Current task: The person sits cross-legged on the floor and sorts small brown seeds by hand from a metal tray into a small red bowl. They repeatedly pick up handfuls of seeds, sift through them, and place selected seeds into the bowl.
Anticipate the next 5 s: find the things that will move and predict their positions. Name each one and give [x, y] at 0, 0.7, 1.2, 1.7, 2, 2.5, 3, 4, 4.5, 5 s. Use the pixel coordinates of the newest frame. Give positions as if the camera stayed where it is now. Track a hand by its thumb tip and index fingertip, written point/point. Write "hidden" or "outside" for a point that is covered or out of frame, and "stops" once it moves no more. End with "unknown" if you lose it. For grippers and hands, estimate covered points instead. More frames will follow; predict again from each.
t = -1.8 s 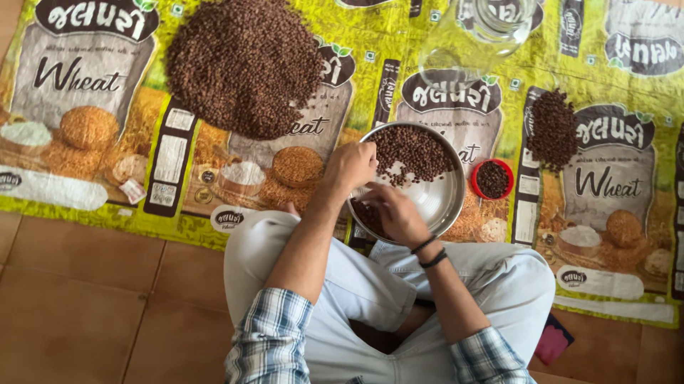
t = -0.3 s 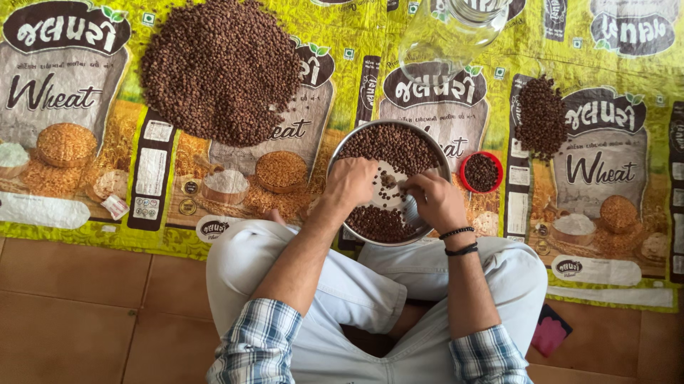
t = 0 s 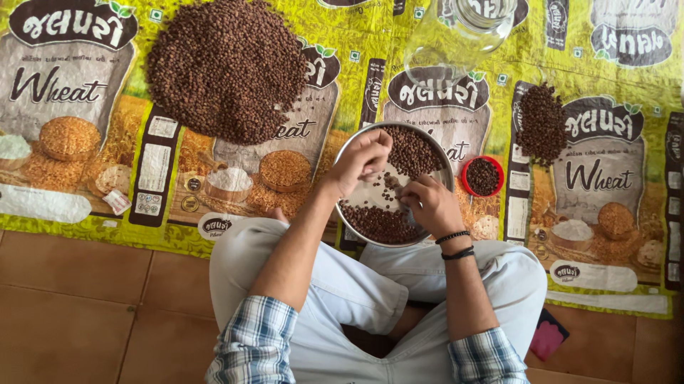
small bunch of brown seeds: [390, 188] [391, 191] [391, 201] [387, 194] [386, 197] [385, 206] [377, 210] [370, 209] [358, 211] [365, 215]
left hand: [386, 150]/[384, 154] [383, 164]/[378, 166] [401, 160]/[397, 193] [360, 167]/[360, 169] [368, 166]/[367, 169] [365, 176]/[366, 176] [367, 198]/[368, 193] [359, 184]/[351, 184] [365, 167]/[364, 168] [343, 145]/[343, 136]
right hand: [404, 198]/[406, 194] [414, 193]/[409, 190] [419, 184]/[414, 174] [414, 197]/[400, 189] [421, 209]/[398, 199] [404, 202]/[386, 183] [396, 211]/[380, 201] [390, 211]/[374, 199] [375, 209]/[360, 196] [381, 197]/[369, 183]

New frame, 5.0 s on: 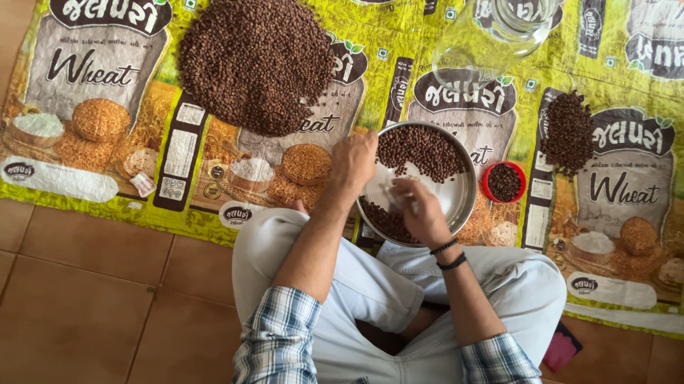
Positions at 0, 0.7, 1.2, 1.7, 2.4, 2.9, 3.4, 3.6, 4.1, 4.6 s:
small bunch of brown seeds: [385, 213] [391, 171] [390, 170] [388, 173] [389, 174] stops
left hand: [365, 142]/[366, 133] [370, 141]/[366, 145] [375, 150]/[372, 152] [377, 152]/[375, 153] [371, 139]/[372, 137] [376, 141]/[376, 142] [375, 138]/[375, 139] [377, 141]/[376, 146] [383, 144]/[380, 148] [383, 150]/[381, 151]
right hand: [401, 196]/[391, 182] [413, 171]/[403, 160] [402, 160]/[391, 150] [399, 166]/[395, 161] [404, 170]/[403, 165] [410, 158]/[408, 155] [405, 161]/[402, 156] stops

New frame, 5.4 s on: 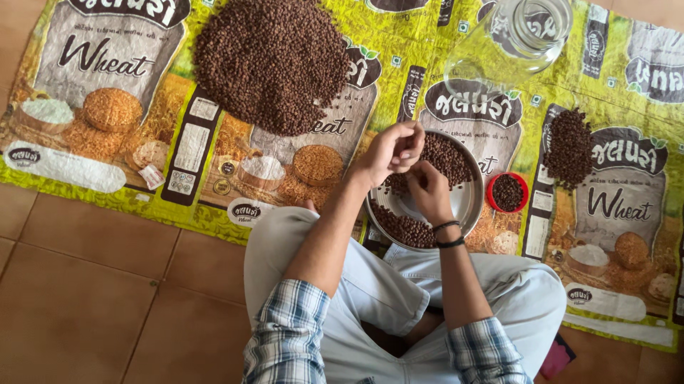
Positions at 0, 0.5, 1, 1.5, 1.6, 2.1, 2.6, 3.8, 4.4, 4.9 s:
small bunch of brown seeds: [397, 185] [405, 183] [403, 186] [404, 186] [408, 186] [407, 192] [403, 190] [406, 184] [406, 184] [420, 183]
left hand: [411, 129]/[413, 146] [393, 143]/[395, 135] [389, 163]/[385, 165] [393, 163]/[387, 166] [393, 164]/[387, 167] [393, 169]/[389, 170] [387, 158]/[389, 162] [424, 131]/[420, 158] [377, 146]/[377, 144] [373, 159]/[371, 162]
right hand: [411, 175]/[410, 173] [428, 179]/[421, 172] [413, 179]/[406, 177] [419, 179]/[415, 174] [437, 178]/[434, 174] [412, 204]/[411, 197] [406, 203]/[409, 199] [446, 163]/[441, 154] [443, 190]/[434, 182] [462, 183]/[454, 178]

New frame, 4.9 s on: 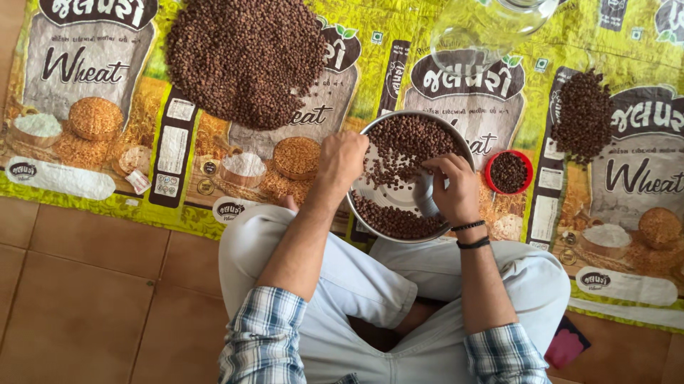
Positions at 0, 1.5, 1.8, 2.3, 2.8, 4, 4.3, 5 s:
small bunch of brown seeds: [389, 174] [379, 176] [368, 175] [382, 174] [374, 180] [377, 175] [376, 175] [366, 180]
left hand: [351, 146]/[349, 149] [374, 124]/[369, 137] [373, 116]/[375, 131] [357, 143]/[359, 140] [366, 151]/[364, 149] [382, 104]/[381, 128] [399, 115]/[403, 133] [383, 102]/[391, 144]
right hand: [437, 169]/[427, 164] [401, 177]/[399, 173] [377, 171]/[373, 170] [400, 164]/[395, 160] [373, 171]/[376, 168] [388, 171]/[386, 167] [385, 169]/[386, 168] [386, 135]/[378, 127]

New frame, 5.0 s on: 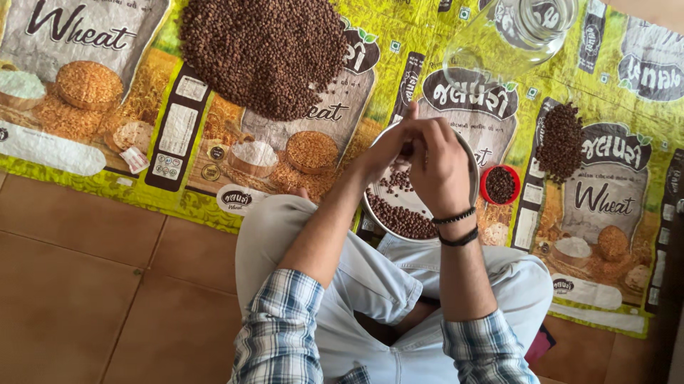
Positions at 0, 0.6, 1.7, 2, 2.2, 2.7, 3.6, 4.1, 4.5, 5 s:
small bunch of brown seeds: [397, 180] [401, 180] [411, 182] [411, 182] [411, 182] [411, 184] [409, 185] [410, 185] [409, 185] [398, 200]
left hand: [408, 111]/[409, 151] [421, 135]/[412, 150] [425, 142]/[412, 163] [410, 163]/[409, 162] [411, 161]/[409, 160] [408, 157]/[408, 158] stops
right hand: [422, 140]/[418, 131] [402, 196]/[403, 194] [448, 182]/[451, 170] [444, 200]/[439, 179] [444, 196]/[440, 180] [437, 191]/[432, 179] [424, 187]/[428, 183] [426, 186]/[425, 185] [428, 190]/[426, 181] [418, 200]/[408, 184]

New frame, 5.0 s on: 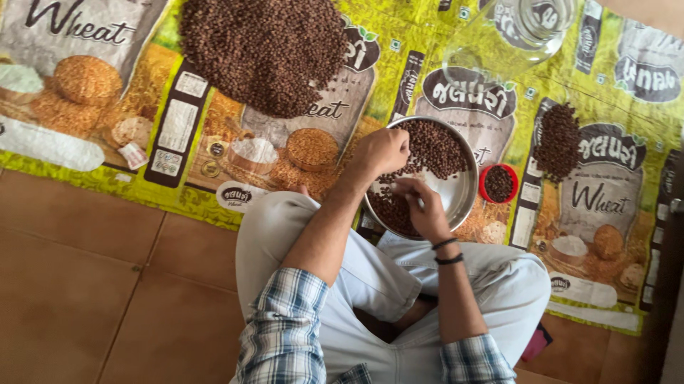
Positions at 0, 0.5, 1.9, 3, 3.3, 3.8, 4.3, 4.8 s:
small bunch of brown seeds: [389, 196] [387, 199] [381, 193] [381, 194] [383, 195] [385, 202] [385, 202] [392, 178]
left hand: [400, 151]/[401, 153] [399, 149]/[399, 151] [402, 147]/[402, 149] [405, 146]/[404, 147] [411, 146]/[405, 145] [425, 135]/[404, 148] [419, 115]/[409, 144] [415, 129]/[408, 130]
right hand: [409, 196]/[399, 180] [416, 196]/[406, 183] [395, 182]/[394, 180] [386, 185]/[385, 178] [395, 179]/[394, 170] [402, 172]/[401, 164] [428, 160]/[431, 154] [409, 177]/[403, 163]

